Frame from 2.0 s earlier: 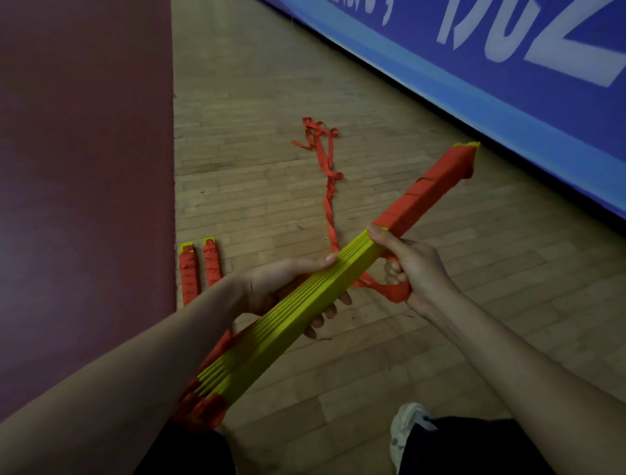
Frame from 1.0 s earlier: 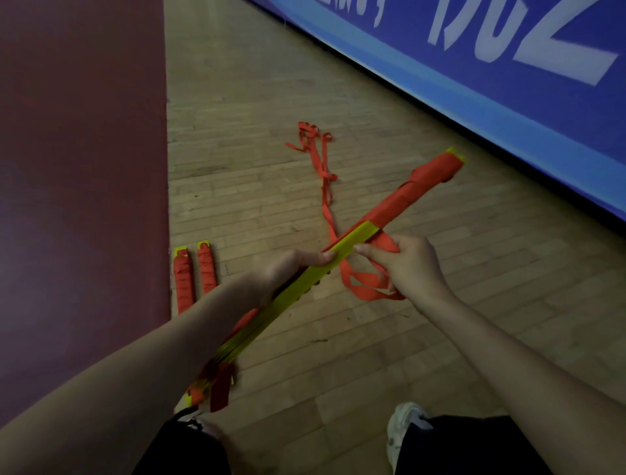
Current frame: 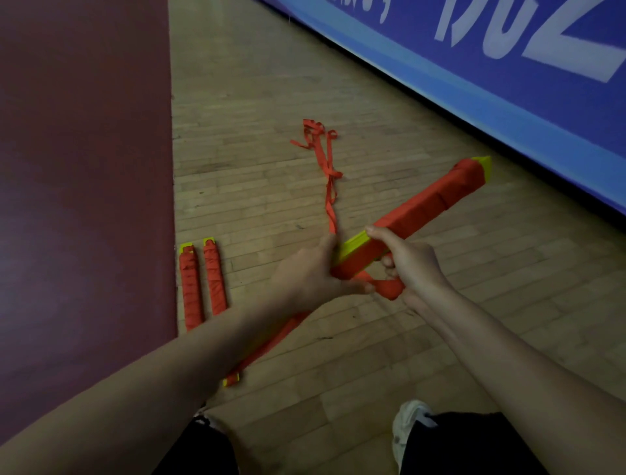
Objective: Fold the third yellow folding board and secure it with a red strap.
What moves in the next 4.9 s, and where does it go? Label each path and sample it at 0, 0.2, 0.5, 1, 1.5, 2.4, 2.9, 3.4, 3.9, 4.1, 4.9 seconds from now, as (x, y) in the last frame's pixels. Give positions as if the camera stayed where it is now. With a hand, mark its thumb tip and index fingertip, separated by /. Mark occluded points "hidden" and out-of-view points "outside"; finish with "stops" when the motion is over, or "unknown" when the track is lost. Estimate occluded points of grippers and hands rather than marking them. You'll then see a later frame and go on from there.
yellow folding board: (352, 256) (342, 261) (347, 236) (337, 215) (339, 242) (354, 247) (368, 224) (349, 190) (341, 222) (353, 233) (359, 242)
long red strap: (387, 288) (387, 283) (386, 273) (390, 270) (379, 283) (385, 285) (396, 272) (395, 271) (387, 280) (384, 285) (383, 293)
left hand: (371, 280)/(342, 254) (349, 244)/(355, 287) (340, 231)/(351, 270) (321, 222)/(336, 251) (345, 248)/(337, 251) (353, 283)/(354, 271) (351, 250)/(352, 279) (321, 225)/(327, 249) (332, 240)/(326, 254) (337, 253)/(331, 255) (353, 260)/(325, 248)
right hand: (365, 227)/(375, 246) (365, 217)/(370, 236) (377, 199)/(366, 228) (361, 243)/(368, 242) (359, 222)/(376, 253) (366, 211)/(375, 236) (378, 205)/(374, 218) (370, 231)/(369, 242) (363, 231)/(369, 245) (362, 228)/(365, 249) (360, 225)/(375, 261)

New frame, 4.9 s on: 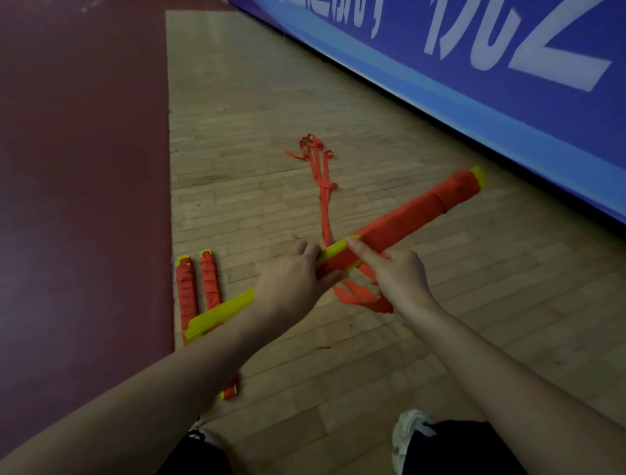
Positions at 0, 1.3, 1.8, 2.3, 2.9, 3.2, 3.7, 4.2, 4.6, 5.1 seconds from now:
yellow folding board: (350, 252) (337, 199) (348, 238) (369, 230) (366, 210) (355, 202) (358, 227) (370, 235) (380, 221) (368, 216)
long red strap: (374, 302) (388, 275) (380, 296) (375, 294) (376, 284) (387, 285) (379, 293) (371, 300) (375, 290) (372, 287)
left hand: (344, 269)/(317, 258) (308, 233)/(315, 259) (341, 274)/(324, 271) (349, 283)/(333, 250) (325, 258)/(333, 280) (319, 246)/(325, 275) (333, 259)/(327, 268) (340, 272)/(320, 249) (348, 262)/(337, 245) (337, 266)/(333, 288)
right hand: (350, 235)/(365, 270) (364, 249)/(368, 251) (356, 241)/(371, 262) (359, 226)/(364, 249) (352, 222)/(351, 235) (357, 246)/(366, 251) (349, 245)/(373, 269) (341, 239)/(351, 263) (355, 232)/(365, 246) (349, 230)/(347, 236)

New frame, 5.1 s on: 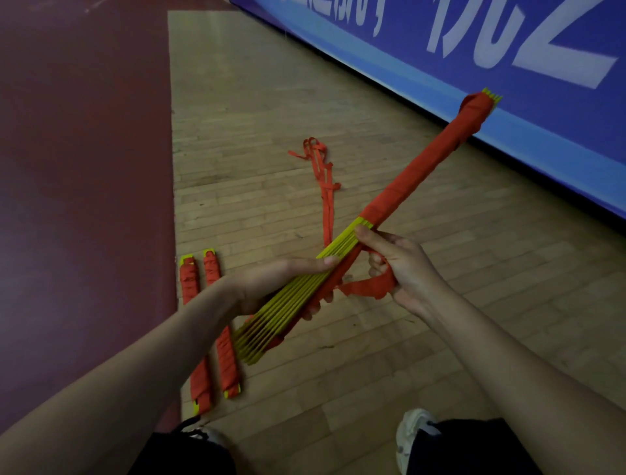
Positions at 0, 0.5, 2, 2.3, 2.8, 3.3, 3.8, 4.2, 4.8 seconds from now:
yellow folding board: (374, 215) (349, 216) (384, 235) (382, 219) (360, 214) (392, 207) (405, 196) (395, 184) (371, 191)
left hand: (343, 265)/(338, 287) (327, 254)/(321, 277) (359, 296)/(349, 272) (356, 294)/(354, 286) (328, 238)/(337, 274) (350, 258)/(345, 265) (369, 271)/(352, 262) (339, 234)/(365, 269) (317, 222)/(326, 253)
right hand: (355, 230)/(352, 235) (358, 254)/(364, 261) (364, 237)/(372, 249) (365, 230)/(365, 243) (352, 262)/(366, 263) (383, 216)/(385, 255) (368, 224)/(369, 234) (370, 216)/(369, 223) (357, 243)/(353, 249)

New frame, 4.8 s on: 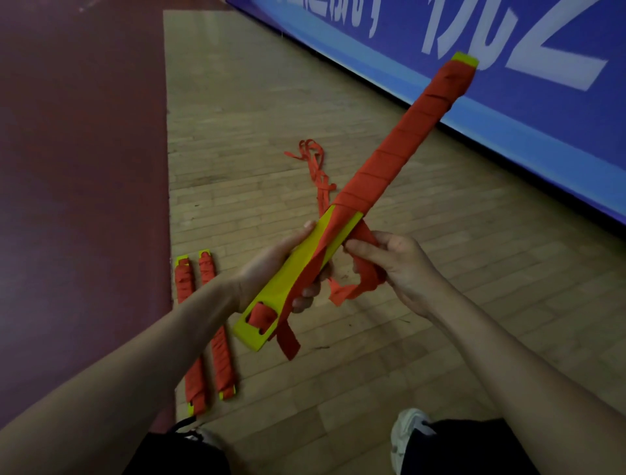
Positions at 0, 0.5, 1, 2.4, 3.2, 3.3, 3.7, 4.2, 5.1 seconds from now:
yellow folding board: (363, 192) (349, 208) (396, 212) (360, 208) (394, 220) (395, 210) (401, 171) (388, 178) (397, 173)
long red strap: (367, 281) (369, 297) (361, 306) (367, 298) (365, 304) (365, 298) (374, 281) (371, 281) (371, 293)
left hand: (309, 223)/(319, 254) (334, 256)/(321, 280) (348, 268)/(329, 267) (318, 240)/(328, 274) (351, 273)/(323, 271) (361, 272)/(325, 268) (346, 276)/(343, 275) (338, 233)/(342, 285) (337, 235)/(325, 265)
right hand: (348, 244)/(345, 250) (340, 249)/(354, 257) (344, 240)/(369, 273) (351, 256)/(346, 264) (341, 241)/(347, 269) (344, 234)/(346, 260) (357, 222)/(359, 230) (356, 222)/(355, 233) (336, 246)/(346, 256)

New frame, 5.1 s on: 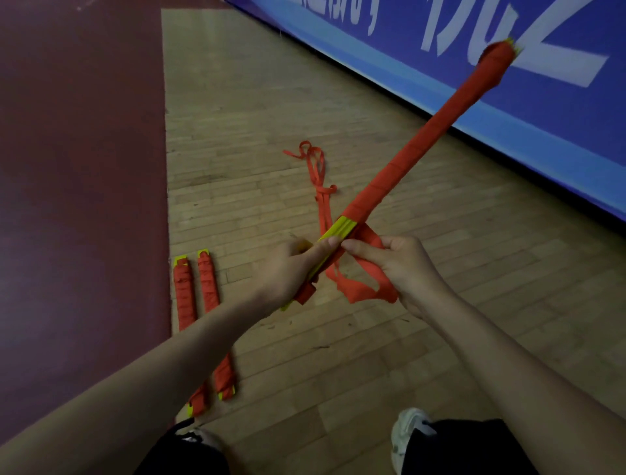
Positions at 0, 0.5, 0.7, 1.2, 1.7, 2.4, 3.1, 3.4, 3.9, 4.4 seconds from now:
yellow folding board: (396, 171) (407, 183) (406, 172) (388, 165) (390, 157) (387, 194) (395, 179) (391, 183) (365, 169) (422, 189)
long red strap: (370, 293) (368, 292) (370, 290) (363, 291) (362, 292) (357, 298) (373, 291) (369, 292) (366, 286) (356, 303)
left hand: (335, 234)/(323, 265) (353, 258)/(320, 252) (352, 267)/(340, 259) (337, 235)/(337, 279) (334, 233)/(326, 273) (338, 252)/(316, 273) (327, 233)/(360, 279) (336, 234)/(359, 266) (337, 251)/(329, 253) (330, 265)/(310, 233)
right hand: (334, 246)/(344, 256) (348, 230)/(358, 262) (344, 230)/(349, 252) (347, 230)/(342, 245) (337, 268)/(334, 267) (342, 227)/(352, 271) (354, 220)/(353, 240) (358, 225)/(350, 241) (350, 257)/(346, 259) (332, 235)/(347, 270)

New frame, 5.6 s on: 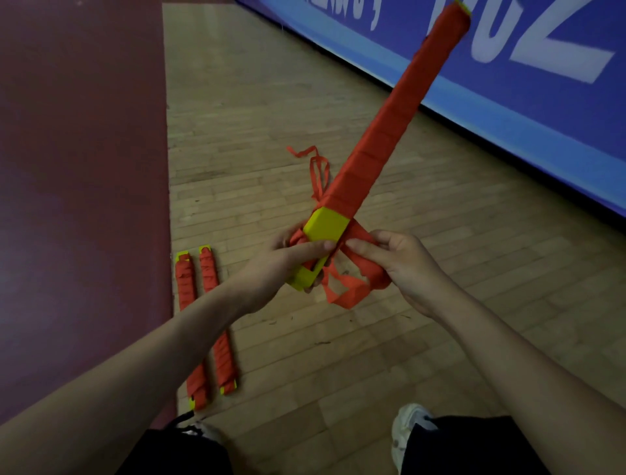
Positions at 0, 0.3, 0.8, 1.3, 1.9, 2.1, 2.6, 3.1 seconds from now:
yellow folding board: (379, 145) (386, 160) (400, 196) (370, 224) (287, 297) (285, 294) (288, 284) (317, 295)
long red strap: (360, 288) (367, 290) (370, 296) (373, 293) (373, 319) (371, 315) (372, 315) (351, 286)
left hand: (337, 248)/(335, 241) (336, 252)/(324, 246) (339, 271)/(333, 244) (328, 321)/(327, 255) (339, 285)/(342, 254) (328, 277)/(335, 229) (354, 251)/(341, 248) (336, 187)/(343, 220)
right hand: (347, 244)/(344, 246) (342, 225)/(342, 253) (338, 224)/(345, 261) (342, 236)/(350, 254) (338, 256)/(334, 286) (358, 229)/(339, 284) (369, 265)/(365, 282) (364, 225)/(374, 229)

